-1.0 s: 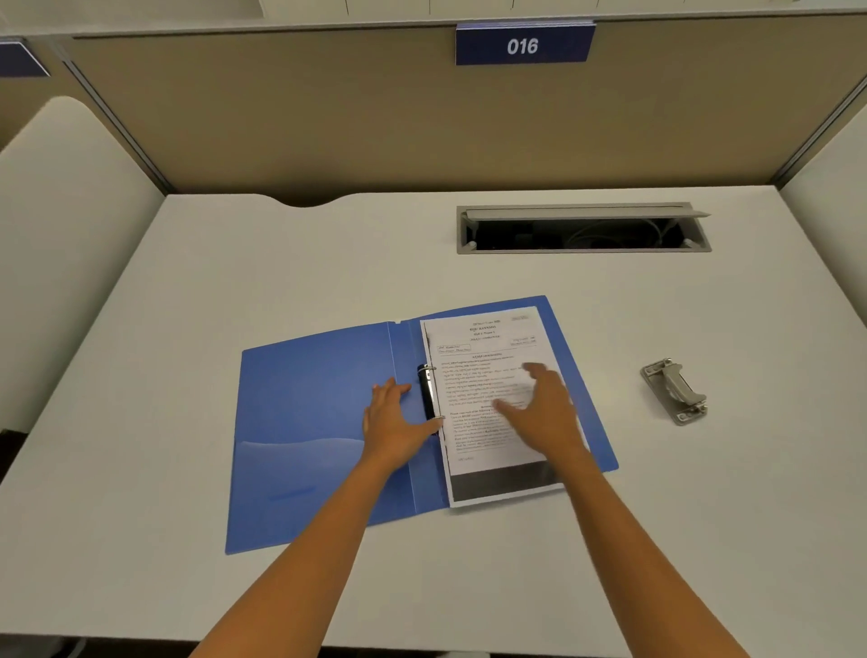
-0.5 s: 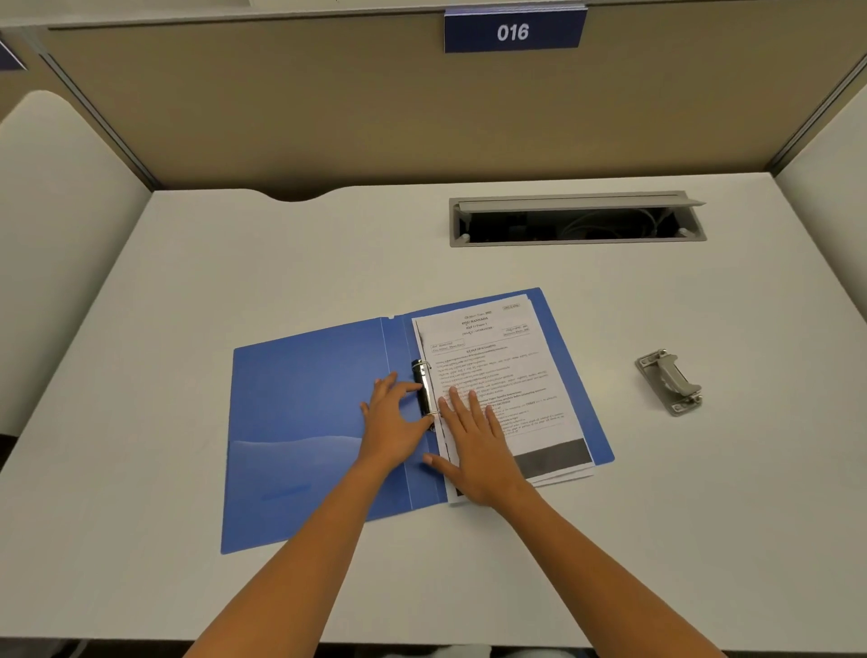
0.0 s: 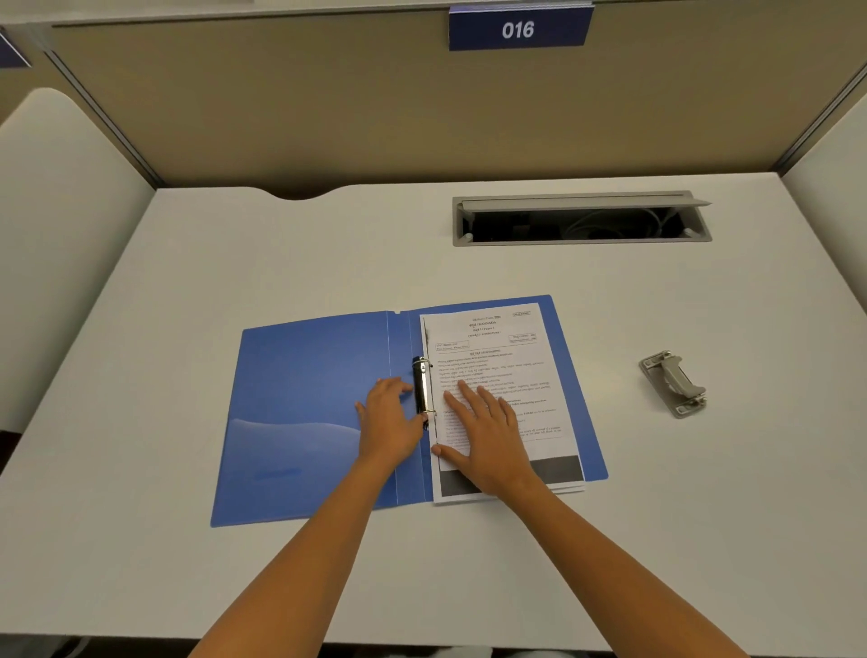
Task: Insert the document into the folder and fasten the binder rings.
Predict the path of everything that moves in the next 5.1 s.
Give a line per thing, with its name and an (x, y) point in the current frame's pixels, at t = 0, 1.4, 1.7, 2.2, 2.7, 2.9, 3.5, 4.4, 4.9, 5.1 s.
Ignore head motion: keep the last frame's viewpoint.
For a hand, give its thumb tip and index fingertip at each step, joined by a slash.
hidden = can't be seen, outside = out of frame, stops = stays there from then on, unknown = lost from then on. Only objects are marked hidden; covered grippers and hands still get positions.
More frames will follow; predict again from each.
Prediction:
left hand: (425, 412)/(413, 389) (423, 390)/(423, 388) (422, 385)/(420, 372) (439, 411)/(395, 357) (439, 413)/(397, 359) (439, 414)/(397, 358) (437, 413)/(397, 354) (377, 374)/(335, 351) (279, 396)/(236, 400) (269, 391)/(229, 407)
right hand: (433, 443)/(450, 391) (465, 432)/(470, 388) (465, 431)/(470, 389) (455, 407)/(449, 373) (455, 409)/(435, 374) (455, 410)/(434, 375) (450, 409)/(432, 374) (499, 371)/(508, 351) (545, 385)/(581, 380) (542, 385)/(579, 383)

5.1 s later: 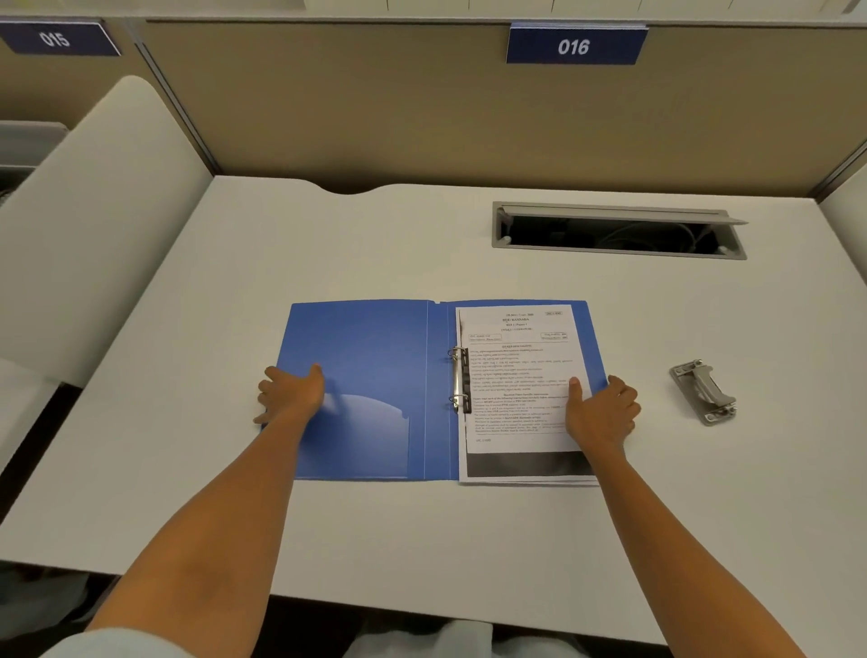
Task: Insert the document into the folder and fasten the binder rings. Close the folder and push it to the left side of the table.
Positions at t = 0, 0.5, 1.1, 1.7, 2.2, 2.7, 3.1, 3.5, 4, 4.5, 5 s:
blue ring binder folder: (435, 388) (433, 386) (445, 368) (485, 367) (523, 354) (538, 369) (533, 375) (533, 375) (504, 367) (432, 348) (357, 330)
left hand: (315, 366)/(276, 379) (288, 348)/(262, 365) (367, 270)/(312, 249) (468, 260)/(447, 279) (533, 289)/(504, 314) (522, 412)/(512, 359) (491, 475)/(511, 371) (488, 463)/(507, 372) (457, 452)/(475, 365) (390, 436)/(402, 351) (305, 420)/(317, 336)
right hand: (575, 382)/(611, 383) (571, 382)/(608, 387) (577, 381)/(614, 387) (598, 378)/(626, 381) (610, 298)/(573, 298) (593, 382)/(615, 359) (575, 403)/(603, 372) (544, 417)/(570, 384) (504, 459)/(528, 390) (444, 434)/(454, 376) (376, 416)/(373, 364)

